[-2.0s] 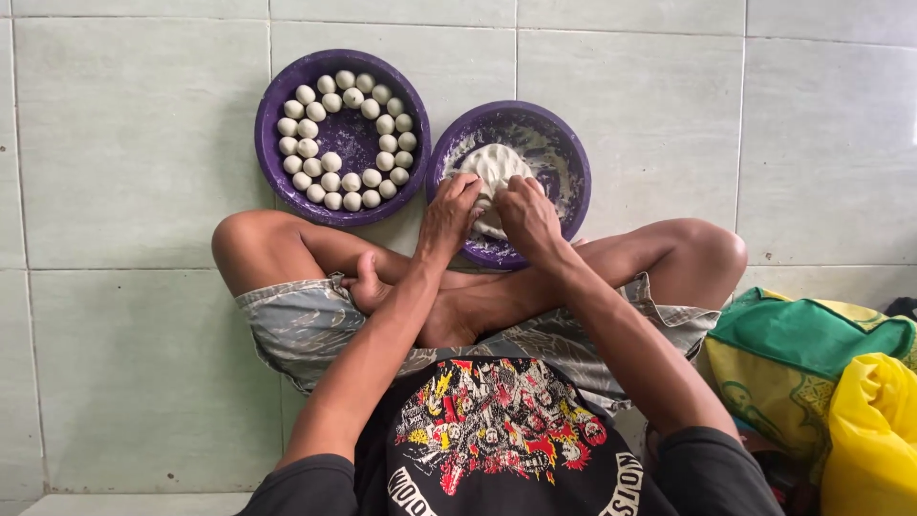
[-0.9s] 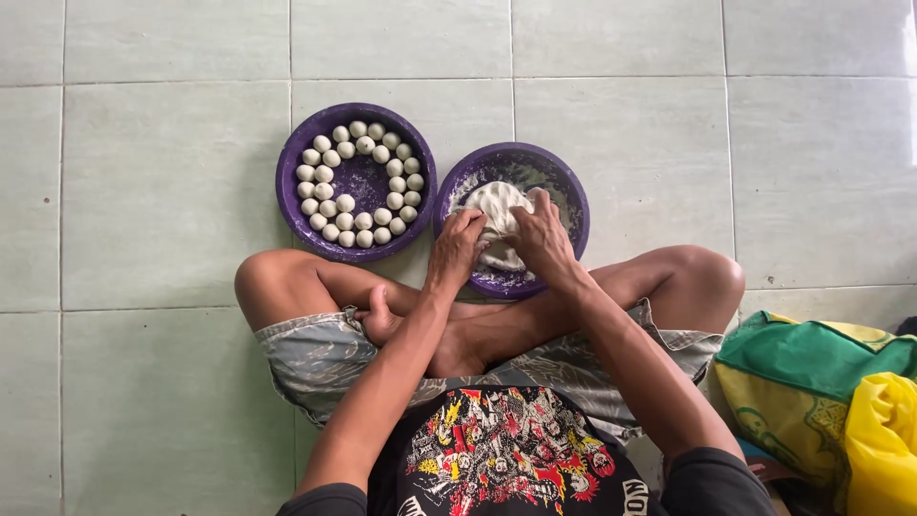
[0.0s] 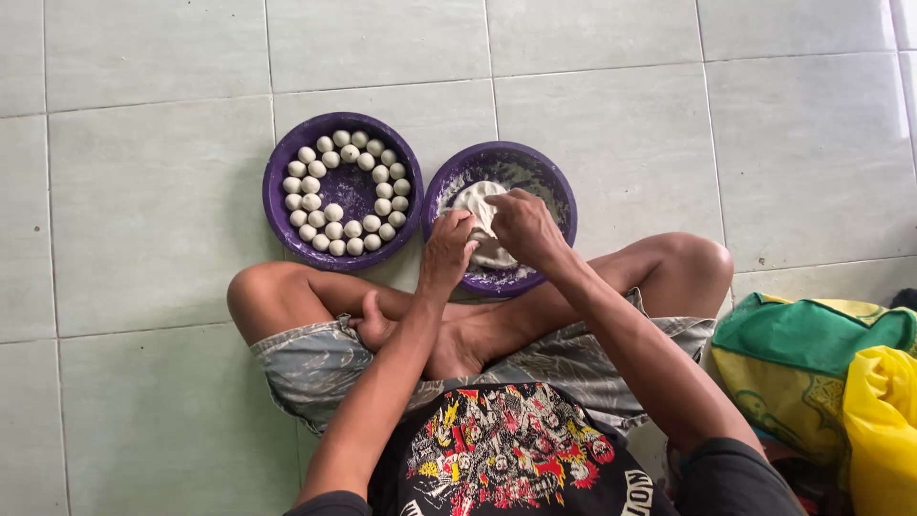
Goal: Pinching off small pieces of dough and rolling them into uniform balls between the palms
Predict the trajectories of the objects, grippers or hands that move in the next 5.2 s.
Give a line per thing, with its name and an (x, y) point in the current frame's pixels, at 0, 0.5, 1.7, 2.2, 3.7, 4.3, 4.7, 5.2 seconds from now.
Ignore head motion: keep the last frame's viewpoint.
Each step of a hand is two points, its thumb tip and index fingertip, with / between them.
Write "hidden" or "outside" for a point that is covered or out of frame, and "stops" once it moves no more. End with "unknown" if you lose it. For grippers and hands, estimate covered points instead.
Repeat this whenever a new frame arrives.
small white dough ball: hidden (511, 208) (512, 230) (510, 226) (482, 223) (488, 221) (469, 228) (464, 224)
left hand: (476, 245)/(476, 218) (477, 244)/(475, 218) (478, 242)/(476, 204) (497, 231)/(486, 191) (486, 233)/(486, 202) (485, 229)/(483, 204) (483, 226)/(470, 213) (479, 228)/(480, 202)
right hand: (497, 220)/(486, 207) (507, 210)/(501, 193) (512, 193)/(501, 201) (513, 214)/(511, 174) (489, 218)/(490, 216) (498, 212)/(501, 213) (500, 235)/(501, 230) (511, 214)/(515, 203)

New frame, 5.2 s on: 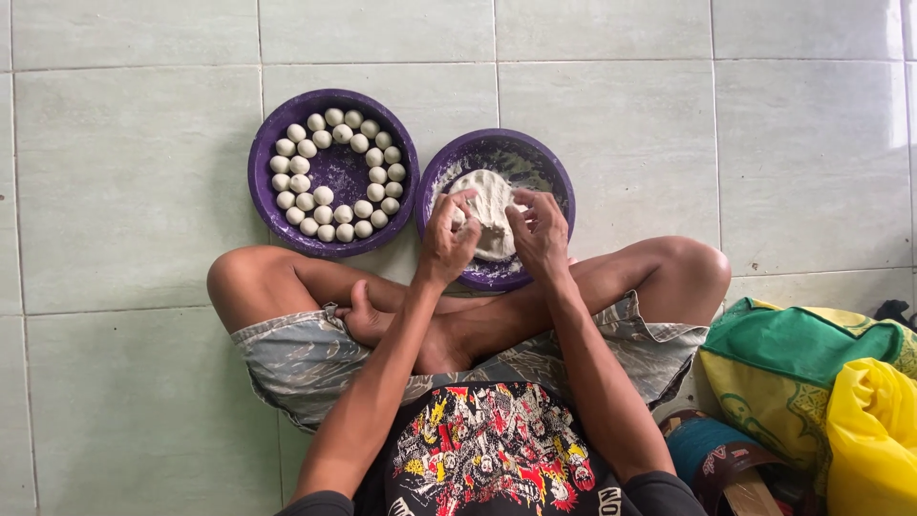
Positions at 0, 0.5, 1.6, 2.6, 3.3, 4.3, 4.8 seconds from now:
small white dough ball: (461, 216) (488, 212) (495, 236) (496, 243) (477, 242) (509, 246) (481, 262)
left hand: (476, 221)/(479, 194) (490, 216)/(470, 161) (480, 236)/(473, 173) (455, 216)/(463, 145) (447, 206)/(443, 139) (495, 257)/(486, 181) (447, 222)/(441, 150)
right hand: (509, 207)/(515, 195) (524, 182)/(515, 158) (534, 194)/(507, 144) (508, 212)/(484, 175) (502, 229)/(477, 184) (531, 212)/(511, 162) (497, 235)/(477, 198)

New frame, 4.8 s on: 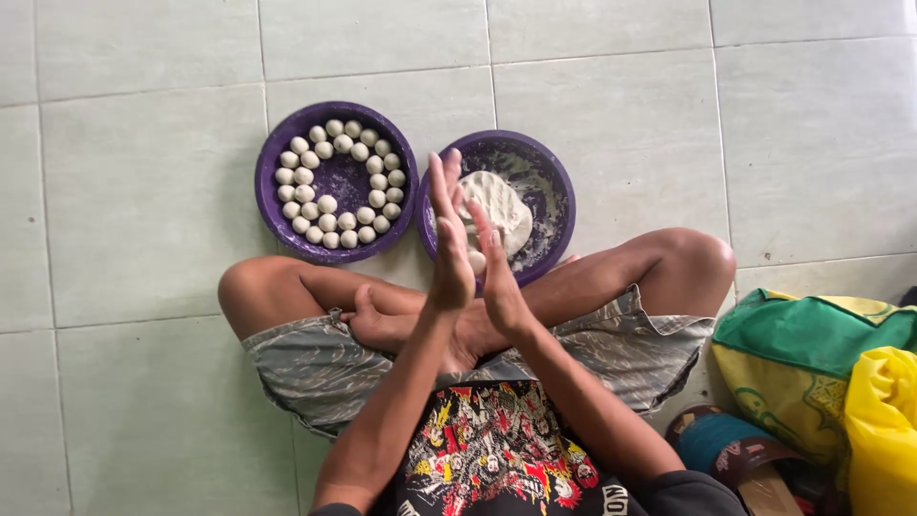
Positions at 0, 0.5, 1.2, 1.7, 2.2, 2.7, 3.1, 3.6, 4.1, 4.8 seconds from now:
small white dough ball: (476, 262) (500, 250) (462, 229) (482, 259) (486, 263) (498, 254) (492, 256) (484, 265) (477, 261) (500, 256)
left hand: (437, 224)/(431, 154) (492, 257)/(494, 200) (448, 220)/(471, 207) (445, 193)/(454, 162) (466, 229)/(471, 170) (488, 261)/(491, 192) (465, 249)/(480, 174) (453, 235)/(463, 159) (441, 212)/(446, 143) (478, 249)/(476, 177)
right hand: (490, 235)/(471, 199) (579, 168)/(549, 129) (468, 247)/(474, 215) (499, 244)/(472, 226) (523, 207)/(505, 173) (540, 196)/(515, 150) (499, 246)/(471, 203) (500, 246)/(475, 204) (489, 246)/(472, 201) (524, 202)/(502, 153)

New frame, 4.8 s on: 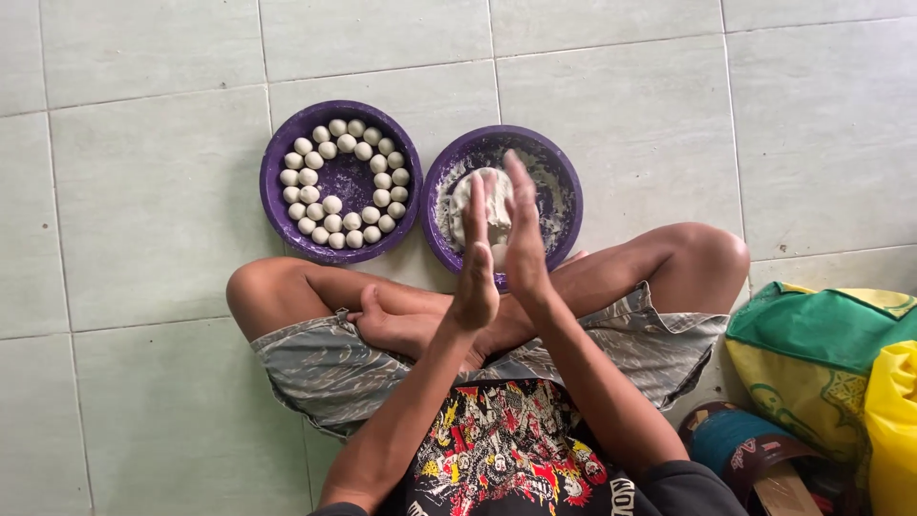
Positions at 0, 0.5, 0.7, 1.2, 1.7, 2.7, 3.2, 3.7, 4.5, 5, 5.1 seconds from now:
small white dough ball: (500, 255) (489, 258) (496, 256) (486, 252) (463, 255) (459, 247) (360, 191) (345, 200) stops
left hand: (478, 248)/(476, 175) (447, 221)/(450, 146) (475, 228)/(472, 165) (445, 214)/(446, 138) (398, 186)/(402, 118) (390, 214)/(380, 151) (311, 193)/(324, 178) (322, 193)/(326, 176) (370, 177)/(374, 157) (472, 227)/(477, 194) (474, 232)/(477, 197)
right hand: (523, 201)/(501, 151) (510, 213)/(490, 175) (533, 180)/(509, 142) (525, 207)/(495, 169) (497, 241)/(460, 208) (471, 225)/(443, 222) (344, 199)/(347, 175) (344, 209)/(335, 191) (386, 180)/(378, 164) (487, 242)/(473, 208) (490, 231)/(479, 212)

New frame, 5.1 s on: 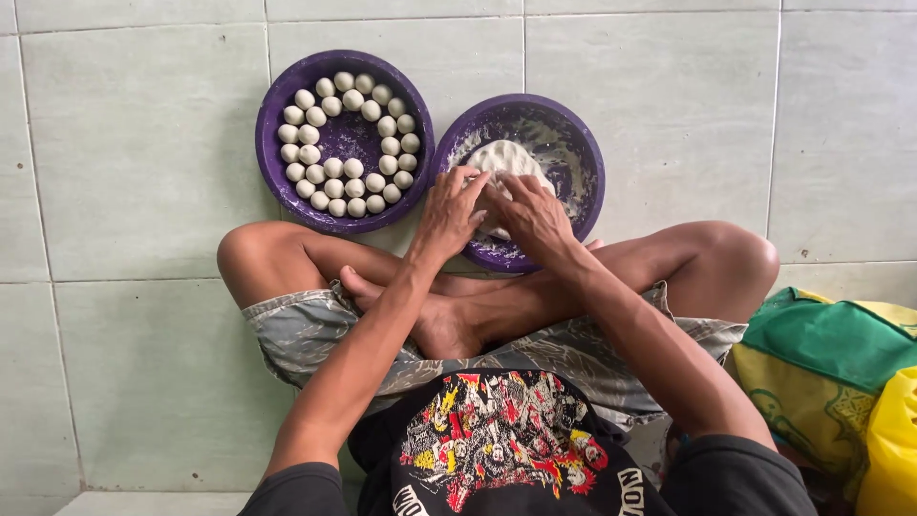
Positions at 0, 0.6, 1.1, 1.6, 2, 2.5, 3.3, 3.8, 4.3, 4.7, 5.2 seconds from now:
small white dough ball: hidden hidden hidden hidden hidden hidden (534, 191) (519, 201) (573, 192) (556, 204) (553, 206)
left hand: (483, 213)/(489, 175) (485, 221)/(492, 180) (482, 219)/(474, 173) (482, 219)/(475, 171) (483, 220)/(477, 173) (485, 221)/(481, 173) (511, 217)/(491, 164) (512, 209)/(514, 194) (497, 200)/(497, 189) stops
right hand: (500, 214)/(489, 192) (519, 199)/(523, 176) (502, 219)/(508, 217) (489, 204)/(525, 215) (529, 227)/(509, 217) (511, 214)/(514, 211) (535, 183)/(533, 177) (536, 181)/(518, 187) (594, 158)/(580, 173) (558, 169)/(538, 165) (558, 167)/(547, 156)

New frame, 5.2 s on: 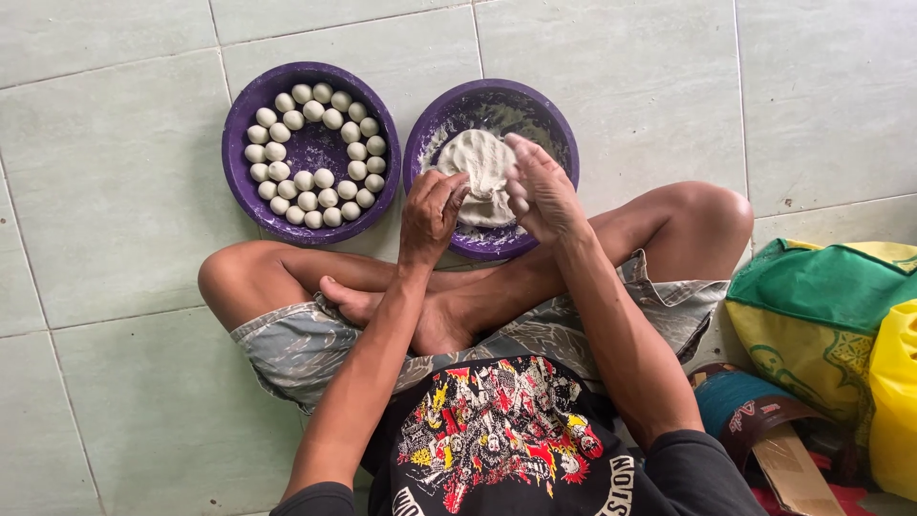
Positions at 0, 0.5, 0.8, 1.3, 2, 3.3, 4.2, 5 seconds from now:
small white dough ball: (521, 186) (518, 167) (516, 174) (518, 182) (494, 186) (509, 168) (511, 186) (516, 183)
right hand: (520, 146)/(509, 137) (530, 142)/(500, 149) (527, 141)/(499, 159) (524, 146)/(498, 151) (494, 173)/(493, 163) (513, 159)/(507, 144) (503, 165)/(505, 137) (526, 147)/(497, 167)

